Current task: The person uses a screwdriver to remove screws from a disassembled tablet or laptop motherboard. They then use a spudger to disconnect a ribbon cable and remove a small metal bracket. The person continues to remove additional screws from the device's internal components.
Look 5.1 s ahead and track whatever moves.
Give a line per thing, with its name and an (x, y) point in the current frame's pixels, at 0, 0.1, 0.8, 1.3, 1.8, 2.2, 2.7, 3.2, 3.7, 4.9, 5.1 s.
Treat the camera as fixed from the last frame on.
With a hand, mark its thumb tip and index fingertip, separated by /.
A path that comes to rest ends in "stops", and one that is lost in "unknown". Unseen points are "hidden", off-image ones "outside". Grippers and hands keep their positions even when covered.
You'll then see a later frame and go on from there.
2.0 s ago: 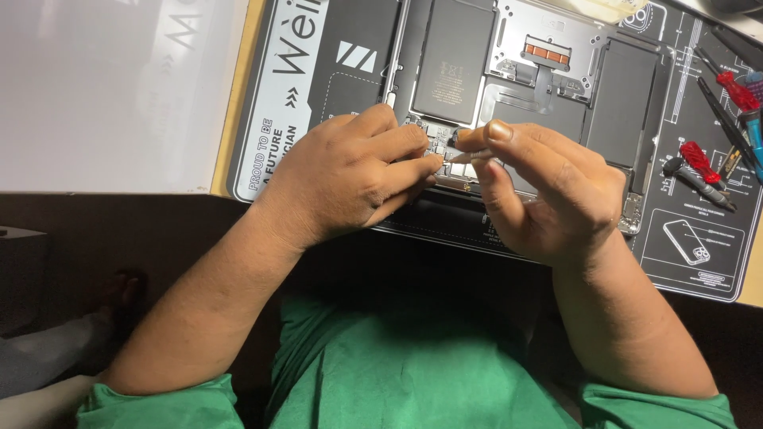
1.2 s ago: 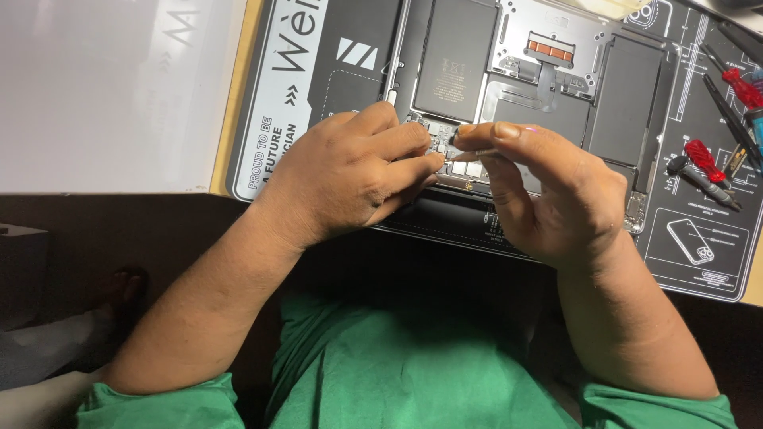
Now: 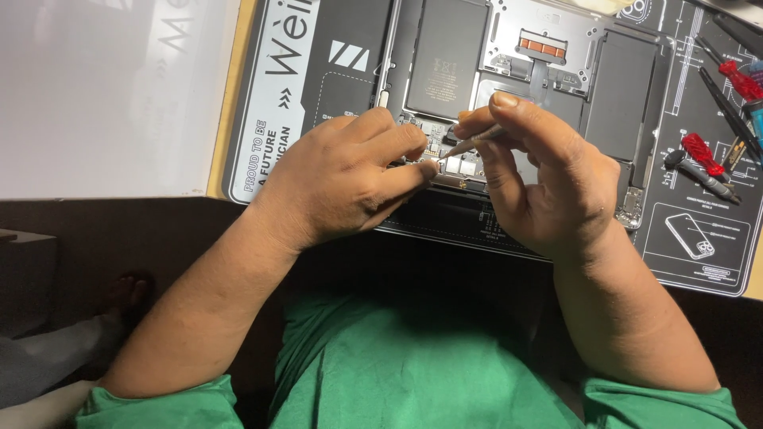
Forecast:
silver screwdriver with purple cap: (476, 141) (475, 140) (479, 141) (480, 148) (485, 148) (485, 148) (483, 149) (465, 160) (471, 149) (595, 212) (524, 320)
left hand: (432, 168)/(410, 165) (431, 170)/(411, 164) (432, 171)/(406, 168) (432, 171)/(408, 167) (432, 171)/(408, 168) (431, 170)/(409, 167) (430, 170)/(410, 167) (424, 174)/(419, 167) (430, 173)/(416, 168) (417, 162)/(422, 155) (403, 161)/(418, 160)
right hand: (487, 137)/(502, 101) (488, 136)/(503, 100) (486, 142)/(499, 98) (484, 150)/(495, 119) (486, 149)/(502, 116) (485, 149)/(505, 116) (485, 150)/(504, 119) (462, 173)/(474, 141) (474, 147)/(482, 116) (615, 257)/(584, 218) outside/(664, 403)

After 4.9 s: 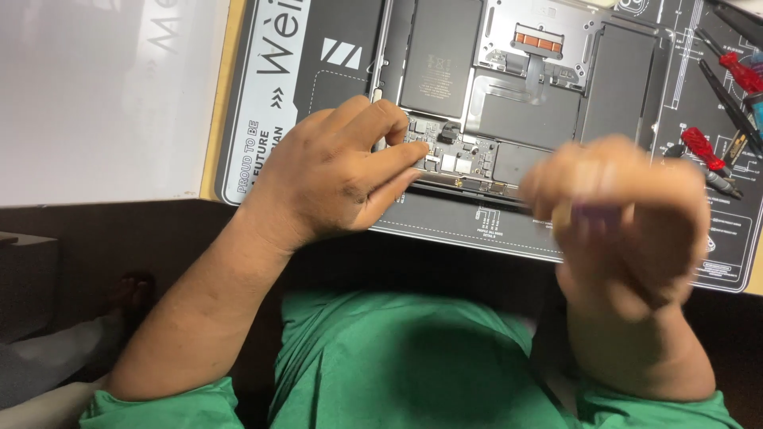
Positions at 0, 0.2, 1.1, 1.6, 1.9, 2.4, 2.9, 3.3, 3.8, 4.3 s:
silver screwdriver with purple cap: (587, 212) (516, 322) (690, 181) (655, 179) (654, 179) (690, 155) (687, 152) (678, 150) (677, 149) (668, 148)
left hand: (410, 161)/(415, 154) (396, 160)/(411, 159) (394, 164)/(423, 162) (401, 168)/(428, 162) (402, 166)/(429, 161) (381, 98)/(364, 116) (341, 72)/(339, 91) (348, 78)/(340, 98) (446, 177)/(459, 139) (480, 169)/(478, 142)
right hand: (606, 259)/(576, 218) outside/(659, 405) (676, 163)/(672, 157) (652, 163)/(648, 158) (648, 162)/(645, 160) (688, 145)/(695, 126) (680, 163)/(701, 127) (681, 160)/(691, 136) (681, 162)/(679, 138) (677, 165)/(676, 139)

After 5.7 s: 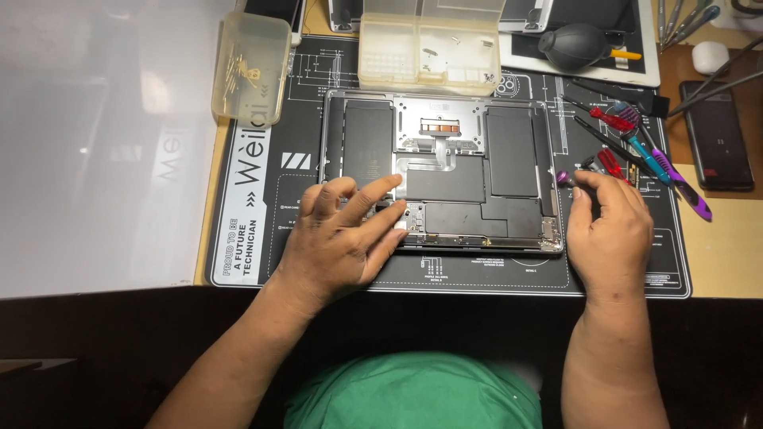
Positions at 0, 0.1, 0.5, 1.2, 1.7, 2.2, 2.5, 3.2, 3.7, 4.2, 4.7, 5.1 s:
left hand: (403, 226)/(401, 204) (396, 219)/(395, 195) (372, 201)/(368, 181) (296, 169)/(295, 170) (281, 160)/(286, 160) (286, 160)/(288, 159) (296, 164)/(297, 163) (298, 167)/(301, 167) (297, 168)/(300, 169) (298, 167)/(301, 169) (305, 168)/(307, 170) (303, 170)/(306, 174)
right hand: (585, 193)/(579, 175) (585, 191)/(581, 175) (583, 155)/(580, 140) (531, 44)/(526, 29) (550, 72)/(558, 65) (538, 71)/(593, 110) (532, 83)/(591, 118) (539, 81)/(553, 82) (547, 72)/(563, 81) (541, 77)/(543, 77) (524, 60)/(496, 49) (505, 49)/(480, 39)

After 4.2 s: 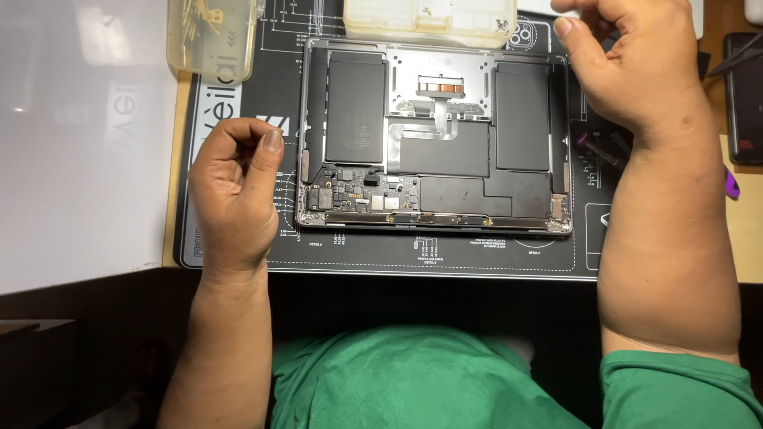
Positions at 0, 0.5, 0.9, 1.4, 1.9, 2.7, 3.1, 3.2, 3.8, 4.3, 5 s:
small metal bracket: hidden hidden hidden hidden hidden (427, 216) (451, 217) stops
left hand: (273, 136)/(276, 137) (281, 136)/(284, 140) (278, 139)/(282, 145) (280, 140)/(283, 146) (283, 139)/(284, 146) (283, 141)/(285, 148) (386, 221)/(393, 218) (396, 228)/(414, 226) (405, 219)/(422, 218) (405, 208)/(419, 223) (404, 211)/(417, 220)
right hand: (568, 24)/(570, 24) (549, 1)/outside outside outside (506, 91)/(502, 95) (431, 221)/(434, 216) (479, 227)/(473, 215) (475, 232)/(469, 219) (470, 231)/(469, 222) (547, 222)/(551, 209) (652, 179)/(653, 165)

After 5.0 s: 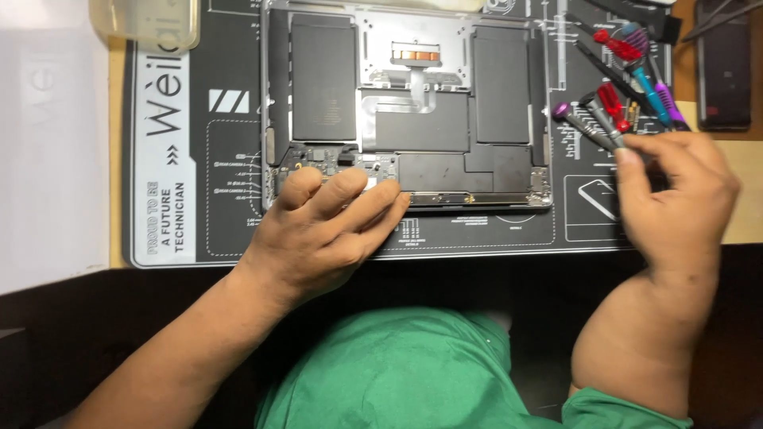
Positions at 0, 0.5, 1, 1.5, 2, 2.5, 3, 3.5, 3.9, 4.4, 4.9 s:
silver screwdriver with purple cap: (588, 131) (592, 94) outside outside outside (522, 131) (473, 197) (472, 200) (471, 201) (471, 202) (494, 204)
left hand: (384, 194)/(398, 203) (374, 203)/(400, 201) (372, 206)/(398, 202) (371, 203)/(394, 203) (365, 203)/(392, 204) (401, 225)/(394, 201) (403, 226)/(402, 198) (403, 220)/(401, 196) stops
right hand: (627, 151)/(628, 137) (601, 107)/(608, 104) outside outside outside (496, 143)/(496, 135) (443, 208)/(443, 198) (439, 210)/(441, 198) (438, 212)/(439, 199) (436, 212)/(437, 201) (464, 208)/(467, 195)

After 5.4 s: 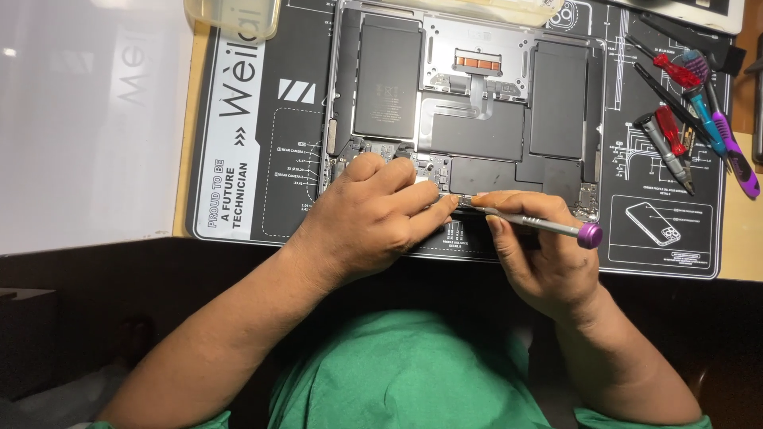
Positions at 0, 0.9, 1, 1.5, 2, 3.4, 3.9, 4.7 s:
silver screwdriver with purple cap: (533, 223) (524, 225) (522, 227) (505, 224) (495, 221) (499, 224) (594, 222) (687, 118)
left hand: (437, 198)/(451, 198) (429, 198)/(451, 199) (430, 198)/(452, 199) (438, 198)/(448, 196) (445, 205)/(449, 196) (446, 207)/(449, 195) (439, 197)/(450, 174) (425, 205)/(438, 211)
right hand: (497, 222)/(500, 202) (487, 222)/(493, 205) (483, 224)/(491, 210) (468, 221)/(474, 207) (510, 235)/(527, 224) (502, 233)/(520, 225) (562, 214)/(649, 192) (640, 112)/(672, 97)

